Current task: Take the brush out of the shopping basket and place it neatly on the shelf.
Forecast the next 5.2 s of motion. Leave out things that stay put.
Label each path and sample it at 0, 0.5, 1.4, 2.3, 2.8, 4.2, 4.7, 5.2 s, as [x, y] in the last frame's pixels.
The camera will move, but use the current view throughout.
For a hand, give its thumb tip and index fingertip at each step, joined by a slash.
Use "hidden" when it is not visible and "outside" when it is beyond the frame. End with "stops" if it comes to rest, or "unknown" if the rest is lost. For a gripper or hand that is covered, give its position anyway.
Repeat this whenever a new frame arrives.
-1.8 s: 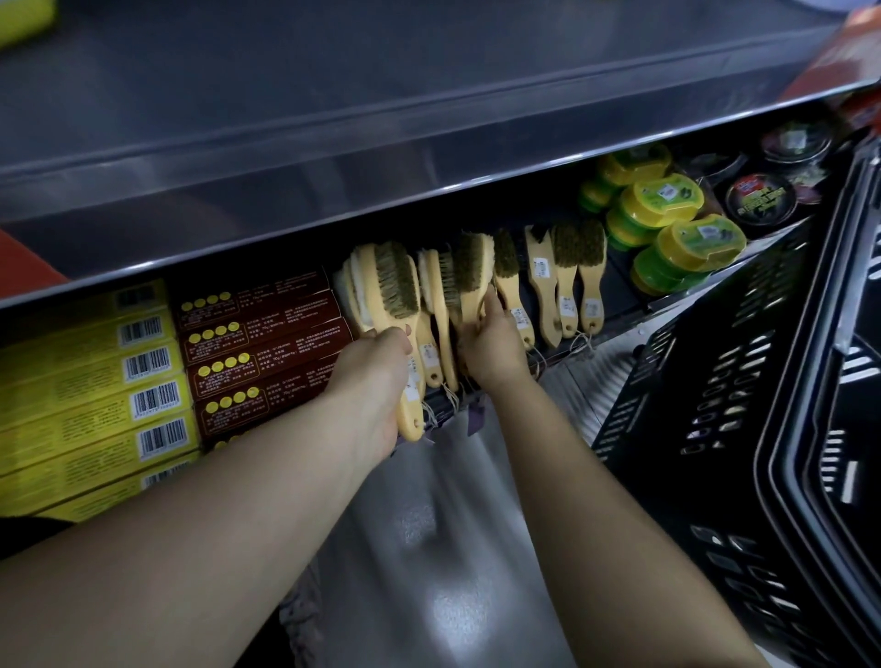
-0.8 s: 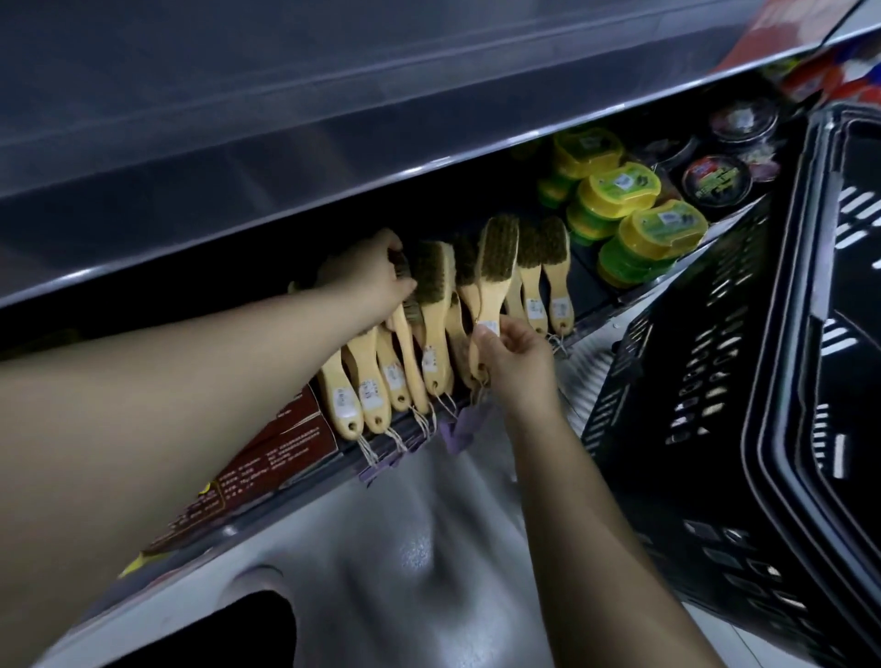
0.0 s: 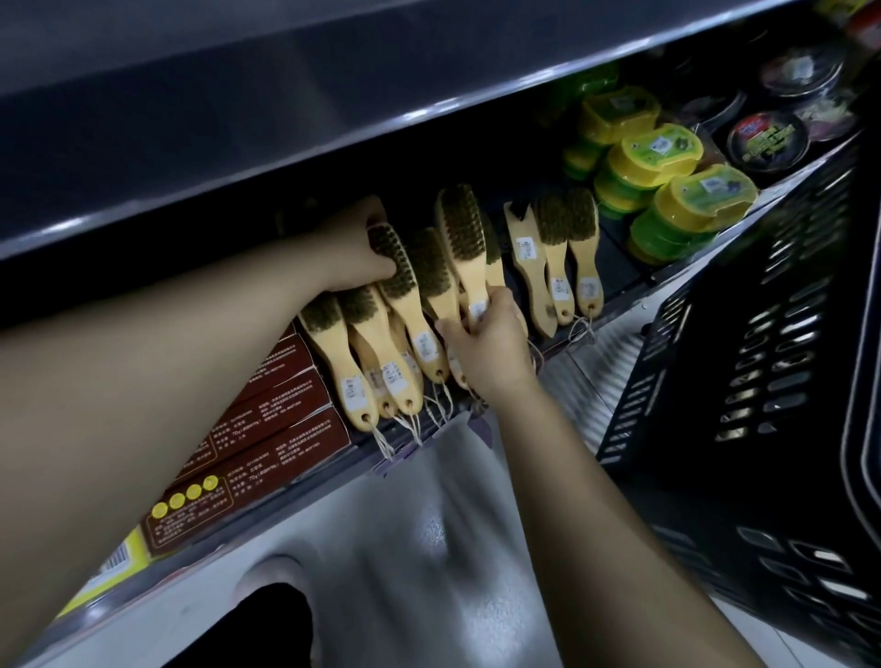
wooden brush with dark bristles: [406, 300] [407, 313] [470, 315] stops
wooden brush with white bristles: hidden hidden outside [797, 410] [754, 401] outside outside outside
flat wooden brush with pointed handle: hidden hidden [798, 352] [798, 352] [798, 352] [742, 412] outside outside
left hand: [390, 261]/[390, 216] [374, 269]/[395, 200] [531, 308]/[547, 279] outside [853, 406]/[843, 406] outside outside outside
right hand: [443, 313]/[468, 296] [444, 310]/[461, 286] [599, 248]/[592, 226] [801, 426]/[774, 409] [752, 456]/[748, 453] [750, 438]/[743, 420] outside outside

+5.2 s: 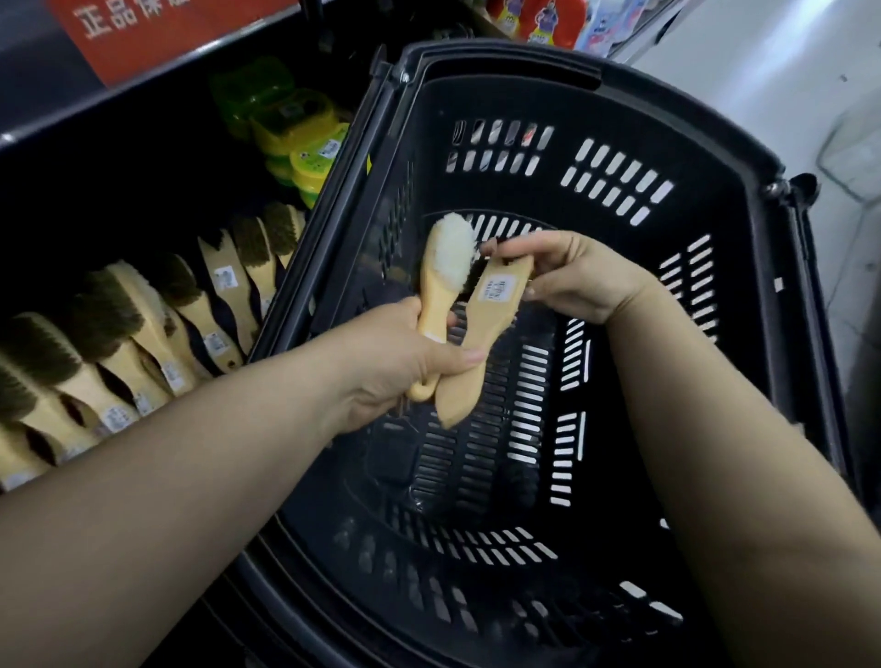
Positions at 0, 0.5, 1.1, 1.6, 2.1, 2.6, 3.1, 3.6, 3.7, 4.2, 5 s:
wooden brush with white bristles: [439, 293] [424, 286] [437, 248] [291, 309] outside outside outside outside outside [6, 371] [64, 359]
flat wooden brush with pointed handle: [483, 335] [451, 332] [470, 310] [320, 427] outside outside [42, 447] [50, 374] [61, 371] [78, 366] [222, 280]
double-sided wooden brush with purple tag: hidden hidden [506, 290] [395, 414] outside [32, 498] [167, 381] [177, 304] [182, 304] stops
left hand: [484, 362]/[478, 328] [458, 358]/[463, 338] [464, 352]/[469, 308] [324, 439]/[350, 399] outside [37, 572]/[29, 520] [37, 460]/[50, 465] [53, 403]/[56, 393] [61, 404]/[66, 394] [83, 409]/[80, 384] [92, 395]/[80, 370]
right hand: [518, 299]/[495, 257] [483, 298]/[489, 262] [505, 306]/[503, 294] [408, 263]/[466, 348] outside [24, 545]/outside [181, 443]/[147, 434] [198, 338]/[206, 322] [203, 339]/[216, 322] [85, 351]/[78, 380] [240, 313]/[244, 296]

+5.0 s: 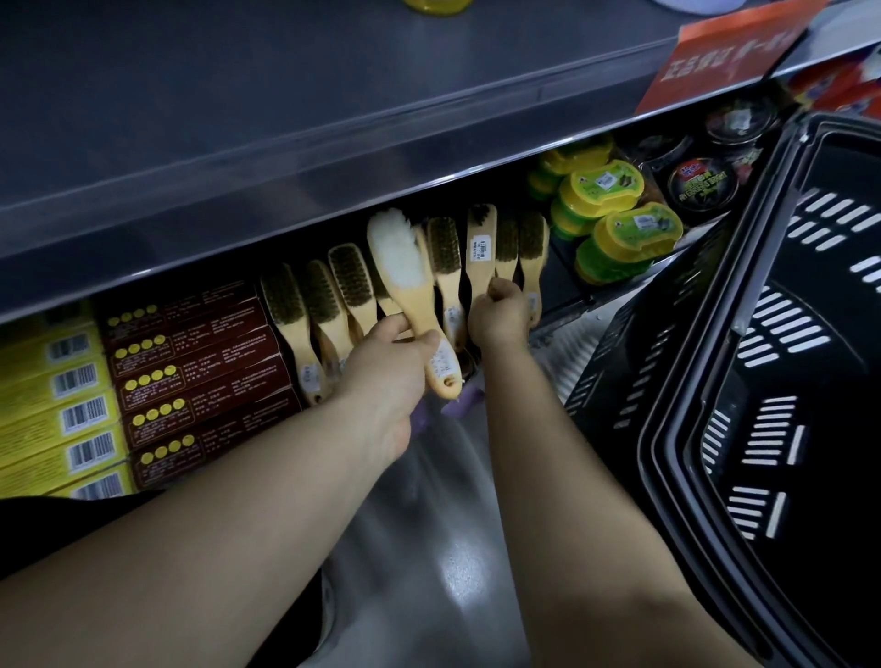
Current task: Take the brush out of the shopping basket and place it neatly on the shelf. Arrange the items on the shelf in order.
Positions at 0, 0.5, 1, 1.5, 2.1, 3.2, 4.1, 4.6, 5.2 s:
wooden brush with white bristles: [413, 295] [449, 271] [509, 260] [509, 260] [506, 270] [506, 270] [506, 270] hidden hidden
left hand: [432, 330]/[429, 308] [451, 349]/[441, 298] [448, 343]/[458, 313] [435, 393]/[463, 380] [151, 418]/[159, 381] [182, 471]/[119, 379] [52, 522]/[21, 446] outside outside
right hand: [490, 297]/[489, 283] [468, 305]/[455, 314] [518, 290]/[514, 269] [518, 307]/[525, 289] [282, 430]/[288, 384] [153, 352]/[151, 297] outside outside outside

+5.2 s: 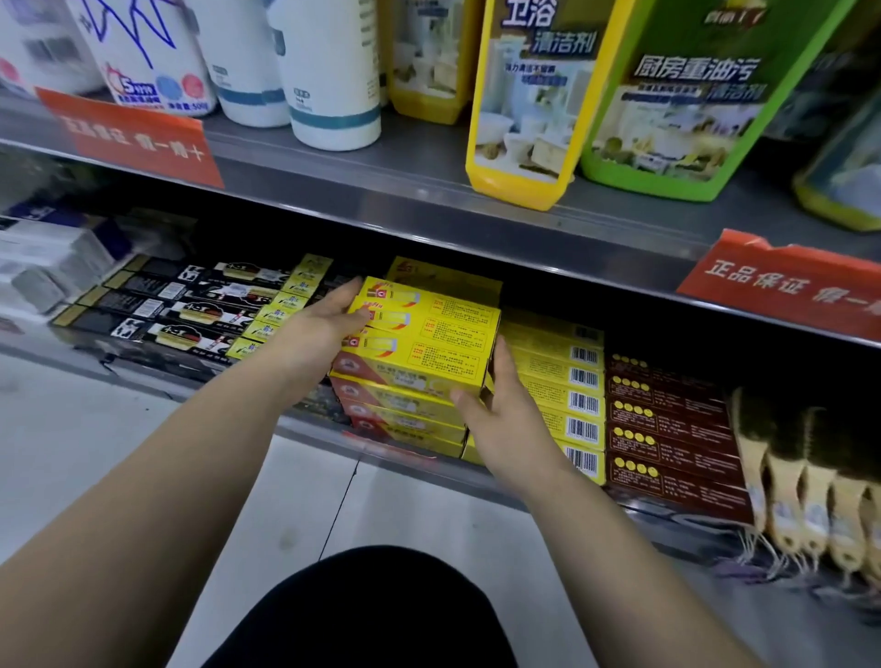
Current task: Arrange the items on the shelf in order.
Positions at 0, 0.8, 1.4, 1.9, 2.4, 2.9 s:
stack of yellow boxes: [416, 347] [417, 352] [418, 350] [411, 355] [391, 342] [391, 342]
left hand: [361, 318]/[364, 273] [340, 328]/[340, 296] [344, 324]/[355, 300] [330, 377]/[352, 359] [266, 353]/[280, 314] [244, 313]/[235, 285]
right hand: [450, 382]/[498, 325] [459, 392]/[494, 341] [469, 397]/[490, 350] [453, 449]/[475, 392] [380, 368]/[372, 303] [301, 385]/[295, 362]

